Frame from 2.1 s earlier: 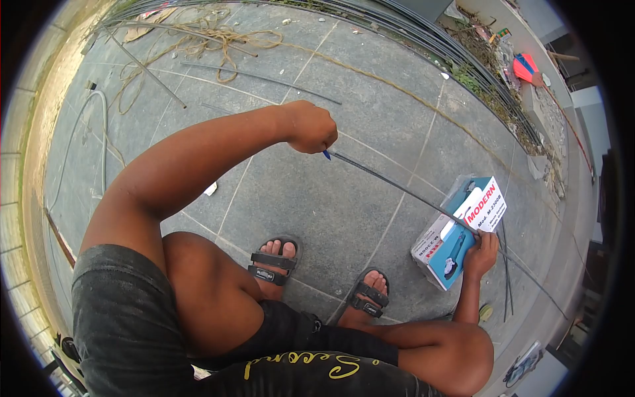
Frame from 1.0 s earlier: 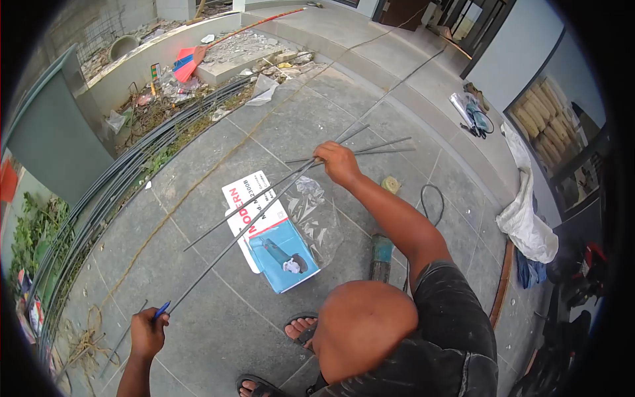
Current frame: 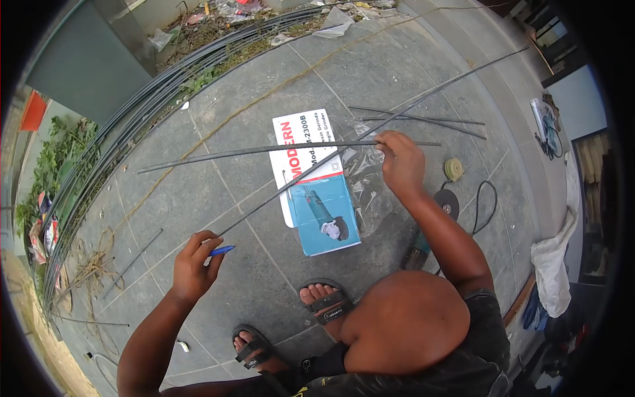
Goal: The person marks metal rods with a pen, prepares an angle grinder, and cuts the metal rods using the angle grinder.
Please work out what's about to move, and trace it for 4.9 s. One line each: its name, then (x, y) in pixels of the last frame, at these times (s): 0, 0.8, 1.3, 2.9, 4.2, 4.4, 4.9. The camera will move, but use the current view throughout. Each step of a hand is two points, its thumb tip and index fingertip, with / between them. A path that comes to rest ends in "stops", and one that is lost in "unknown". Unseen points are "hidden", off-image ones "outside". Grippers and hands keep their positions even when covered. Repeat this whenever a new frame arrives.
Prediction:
long metal rod: (332, 156) (306, 181) (292, 184) hidden (341, 146) (276, 202) (218, 259)
short metal rod: (283, 147) (287, 196) (236, 266) (232, 312) stops
blue pen: (221, 250) (194, 265) (134, 252) hidden hidden (103, 283) (181, 268)
left hand: (224, 253)/(220, 240) (192, 271)/(187, 256) (152, 265)/(147, 257) unknown
right hand: (386, 146)/(381, 139) (278, 213)/(271, 211) (283, 240)/(274, 234) unknown

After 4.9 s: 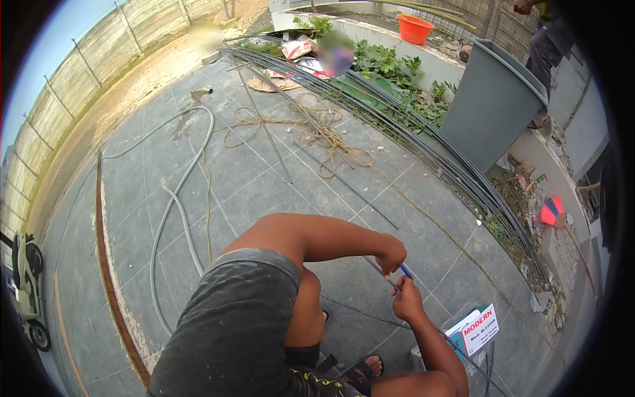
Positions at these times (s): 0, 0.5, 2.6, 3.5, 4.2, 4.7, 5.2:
long metal rod: (402, 293) (394, 280) (466, 335) (446, 327) (399, 284) stops
blue pen: (406, 271) (383, 254) (324, 196) (335, 215) (375, 378) hidden hidden
left hand: (385, 277)/(386, 270) (362, 256)/(363, 252) (337, 209)/(333, 205) (349, 234)/(347, 229) (371, 365)/(386, 365) unknown
right hand: (399, 294)/(401, 282) (437, 317)/(452, 300) (497, 366)/(498, 365) (477, 387)/(491, 387) outside unknown

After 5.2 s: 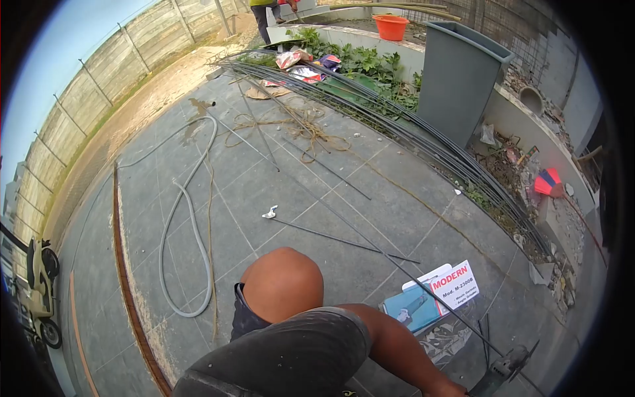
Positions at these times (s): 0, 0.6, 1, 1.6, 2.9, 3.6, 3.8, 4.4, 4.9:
teal angle grinder: (496, 377) (510, 386) outside outside outside outside stops
left hand: outside outside/(502, 383) outside outside outside outside stops
right hand: outside/(492, 394) outside/(487, 390) outside outside outside stops

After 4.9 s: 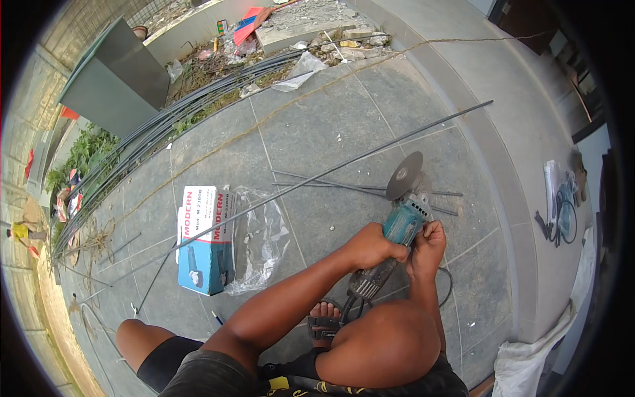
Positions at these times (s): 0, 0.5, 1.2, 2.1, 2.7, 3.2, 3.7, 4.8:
teal angle grinder: (402, 224) (410, 216) (393, 227) (408, 224) (414, 222) (411, 225) (417, 223) (409, 224)
left hand: (402, 254)/(394, 254) (406, 246)/(399, 238) (381, 247)/(396, 248) (396, 244)/(407, 245) (407, 246)/(414, 242) (404, 249)/(411, 244) (412, 250)/(418, 243) (408, 249)/(412, 246)
right hand: (417, 225)/(428, 233) (417, 222)/(420, 216) (416, 228)/(425, 222) (425, 226)/(436, 218) (431, 224)/(441, 218) (430, 220)/(441, 221) (443, 225)/(424, 221) (435, 221)/(406, 219)

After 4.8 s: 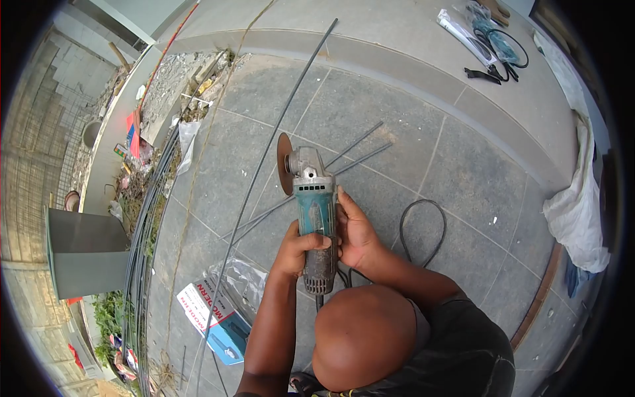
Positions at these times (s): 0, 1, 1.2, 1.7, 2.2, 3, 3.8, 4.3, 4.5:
long metal rod: (236, 227) (236, 227) (236, 227) (223, 285) (229, 276) (228, 280) stops
teal angle grinder: (316, 214) (323, 219) (300, 226) (241, 193) (253, 207) (264, 211) stops
left hand: (324, 240)/(334, 229) (336, 239)/(326, 224) (296, 245)/(312, 235) (222, 305)/(209, 293) (216, 286)/(221, 285) stops
right hand: (342, 188)/(317, 207) (329, 263)/(319, 222) (311, 249)/(303, 225) (251, 218)/(253, 200) (260, 229)/(264, 211) (272, 233)/(272, 215) stops

